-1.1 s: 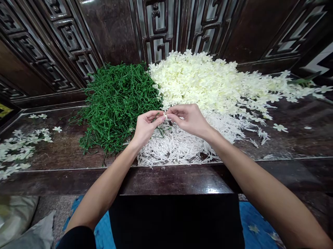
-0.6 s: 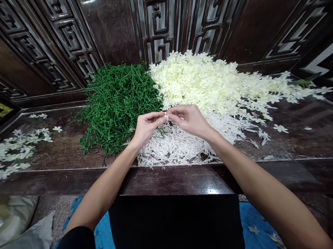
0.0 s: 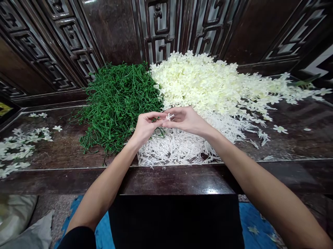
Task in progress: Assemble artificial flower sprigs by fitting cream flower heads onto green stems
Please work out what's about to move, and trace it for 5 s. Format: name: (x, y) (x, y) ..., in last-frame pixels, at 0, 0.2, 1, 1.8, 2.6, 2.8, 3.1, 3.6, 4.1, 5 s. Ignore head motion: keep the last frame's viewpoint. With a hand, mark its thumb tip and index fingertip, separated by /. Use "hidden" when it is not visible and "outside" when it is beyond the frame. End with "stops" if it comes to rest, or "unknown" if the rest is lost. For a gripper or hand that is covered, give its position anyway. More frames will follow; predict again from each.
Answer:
green plastic stem: (160, 127) (160, 127) (162, 127) (163, 127) (163, 122) stops
left hand: (169, 121)/(167, 116) (169, 121)/(166, 114) (168, 117)/(167, 117) (168, 118)/(168, 120) (164, 119)/(168, 116) stops
right hand: (163, 124)/(160, 114) (165, 122)/(164, 119) (166, 118)/(167, 119) (166, 118)/(167, 120) (165, 117)/(165, 120) stops

